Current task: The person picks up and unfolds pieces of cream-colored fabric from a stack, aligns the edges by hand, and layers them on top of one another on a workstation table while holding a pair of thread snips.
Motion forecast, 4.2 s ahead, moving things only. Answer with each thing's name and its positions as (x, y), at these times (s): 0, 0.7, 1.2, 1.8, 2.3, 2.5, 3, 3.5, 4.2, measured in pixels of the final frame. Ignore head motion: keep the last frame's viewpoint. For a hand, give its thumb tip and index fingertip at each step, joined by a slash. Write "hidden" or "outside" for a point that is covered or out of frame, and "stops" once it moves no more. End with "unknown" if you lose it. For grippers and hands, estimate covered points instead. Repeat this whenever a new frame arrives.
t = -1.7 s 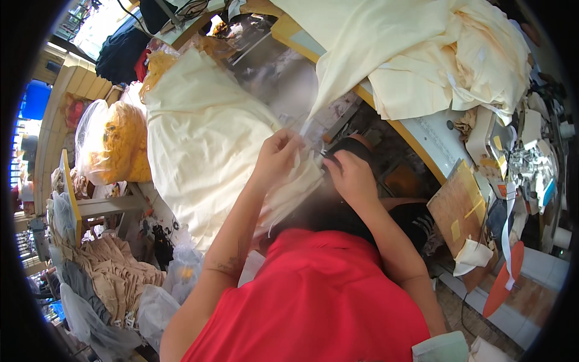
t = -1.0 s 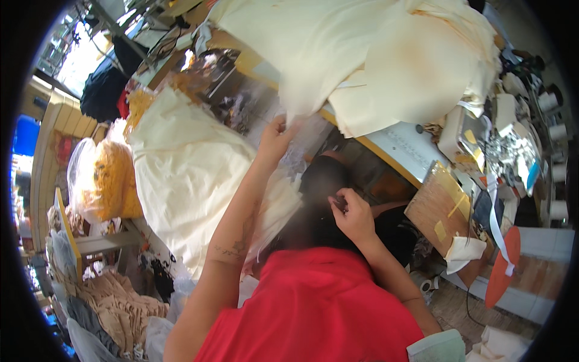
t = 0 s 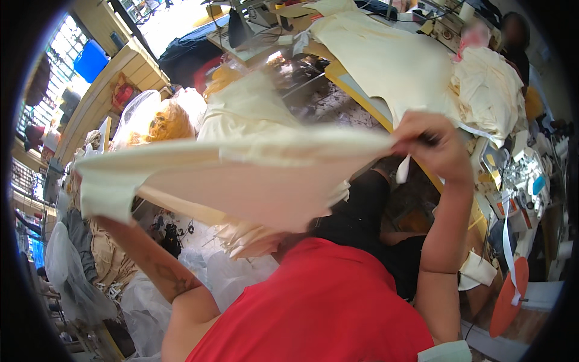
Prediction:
black thread snips: (427, 139) (369, 137) (370, 198) (347, 175) (375, 199) (384, 198) (414, 192) (385, 56) (377, 166)
cream fabric piece: (249, 172) (245, 140) (277, 134) (277, 134) (277, 134) (277, 134) (277, 134) hidden hidden
cream fabric piece: hidden (382, 96) (382, 96) (382, 96) (382, 96) (407, 95) (306, 183) (220, 120) (272, 150)
white tape strip: hidden (462, 124) (462, 124) (462, 124) (462, 124) (462, 124) (438, 153) (417, 146) (391, 139)
left hand: (112, 168)/(99, 157) (159, 204)/(168, 201) (324, 165)/(322, 158) (335, 170)/(333, 177) (361, 161)/(351, 148) (379, 151)/(377, 153) (134, 197)/(120, 186) (102, 103)/(106, 93) (218, 221)/(216, 216)
right hand: (396, 140)/(391, 137) (352, 139)/(347, 134) (364, 199)/(372, 197) (344, 177)/(351, 180) (370, 194)/(376, 194) (401, 180)/(406, 167) (406, 186)/(402, 167) (396, 17)/(386, 19) (368, 161)/(367, 154)

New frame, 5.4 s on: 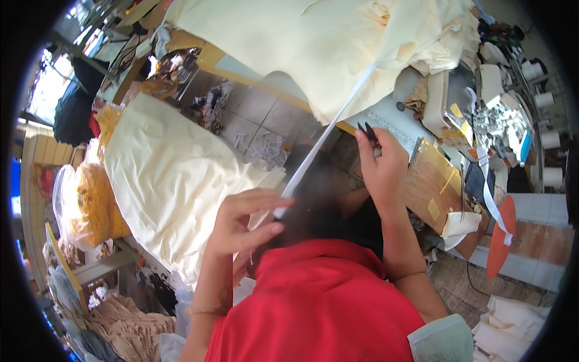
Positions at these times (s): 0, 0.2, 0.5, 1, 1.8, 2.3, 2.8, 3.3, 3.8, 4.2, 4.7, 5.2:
black thread snips: (369, 135) (379, 115) (373, 80) (439, 181) (427, 221) (252, 82) (185, 178) outside (288, 147) (318, 184) (266, 172) (335, 206)
cream fabric piece: (412, 32) (412, 32) (412, 32) (412, 32) outside (116, 265) (113, 311) (80, 181) (151, 232) (161, 217) stops
white tape strip: (321, 140) (324, 140) (330, 140) (369, 216) hidden hidden hidden hidden hidden hidden hidden hidden
left hand: (278, 227)/(286, 200) (276, 236)/(287, 212) (285, 239)/(295, 221) (367, 220)/(380, 206) (132, 26)/(139, 14) unknown
right hand: (358, 135)/(368, 137) (370, 113)/(378, 117) (372, 85)/(376, 91) (434, 178)/(437, 182) (421, 215)/(425, 210) (241, 106)/(235, 91) (184, 205)/(178, 188) unknown

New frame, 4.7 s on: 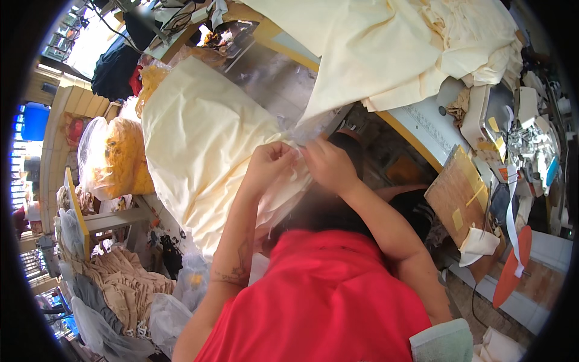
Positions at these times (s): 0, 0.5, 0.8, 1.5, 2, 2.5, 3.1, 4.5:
black thread snips: (303, 150) (365, 196) (395, 210) (380, 112) outside (342, 103) (350, 166) (336, 157)
cream fabric piece: (366, 59) (370, 57) (357, 65) (188, 219) (115, 105) (195, 156) (199, 148) (199, 148)
left hand: (296, 153)/(296, 158) (337, 103)/(335, 101) (273, 140)/(278, 148) (87, 246)/(77, 235) (39, 227)/(37, 210) (203, 243)/(190, 232) (311, 134)/(307, 135) (306, 155)/(299, 147)
right hand: (304, 153)/(311, 154) (359, 193)/(366, 186) (392, 205)/(392, 196) (418, 187)/(401, 155) outside (311, 154)/(302, 147) (345, 171)/(351, 162) (336, 163)/(343, 159)

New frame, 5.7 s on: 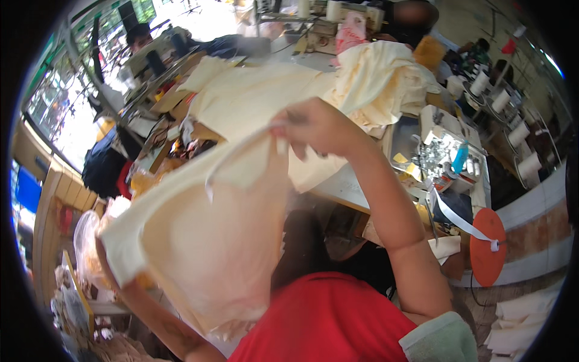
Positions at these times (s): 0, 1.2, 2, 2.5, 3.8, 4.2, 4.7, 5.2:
black thread snips: (295, 119) (295, 220) (280, 211) (351, 206) (245, 98) (245, 209) (301, 226) (287, 228)
cream fabric piece: (208, 226) (184, 227) (184, 227) (184, 227) (184, 227) hidden hidden hidden
cream fabric piece: hidden (322, 124) (322, 124) (316, 136) (189, 195) (157, 242) (192, 235) (192, 235)
left hand: (100, 240)/(109, 227) (243, 223)/(240, 214) (252, 213)/(253, 214) (240, 200)/(230, 182) (86, 217)/(95, 206) (126, 321)/(126, 316) (217, 249)/(214, 245) (263, 224)/(263, 225)
right hand: (273, 129)/(274, 135) (290, 227)/(296, 218) (279, 217)/(287, 216) (341, 201)/(344, 194) (227, 112)/(222, 111) (233, 213)/(221, 208) (293, 229)/(297, 225) (283, 232)/(288, 225)

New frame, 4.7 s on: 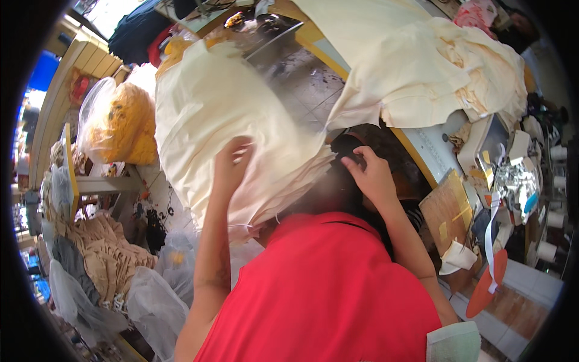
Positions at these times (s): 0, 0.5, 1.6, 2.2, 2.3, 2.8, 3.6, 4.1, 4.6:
black thread snips: (358, 159) (341, 153) (404, 168) (418, 138) (443, 178) (471, 28) (374, 153) (359, 160) hidden
cream fabric piece: (398, 77) (398, 77) (411, 75) (250, 162) (221, 214) (215, 36) (227, 128) stops
left hand: (247, 149)/(245, 143) (315, 138)/(313, 138) (349, 104)/(343, 99) (93, 217)/(103, 186) (86, 220)/(93, 192) (60, 77)/(73, 57) (207, 166)/(197, 159) (326, 126)/(324, 123) (321, 134)/(316, 133)
right hand: (349, 159)/(354, 155) (335, 156)/(343, 150) (399, 162)/(403, 156) (415, 141)/(398, 123) (433, 176)/(413, 155) outside (360, 149)/(360, 143) (354, 161)/(359, 156) (327, 135)/(334, 137)

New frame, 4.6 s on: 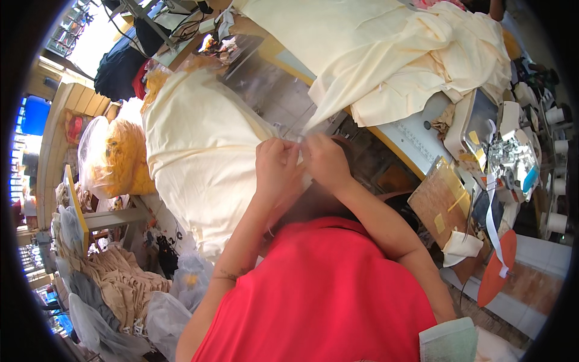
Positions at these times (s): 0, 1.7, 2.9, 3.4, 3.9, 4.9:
black thread snips: hidden outside (357, 188) (393, 173) (423, 159) (446, 158)
cream fabric piece: (371, 68) (221, 104) (207, 144) stops
left hand: (296, 145)/(291, 145) (79, 133)/(80, 119) (316, 137)/(311, 140) (306, 142)/(309, 148) (323, 87)/(343, 70) (364, 93)/(383, 71)
right hand: (303, 146)/(310, 147) outside (348, 186)/(350, 171) (387, 159)/(367, 159) (444, 129)/(425, 112) (489, 134)/(470, 100)

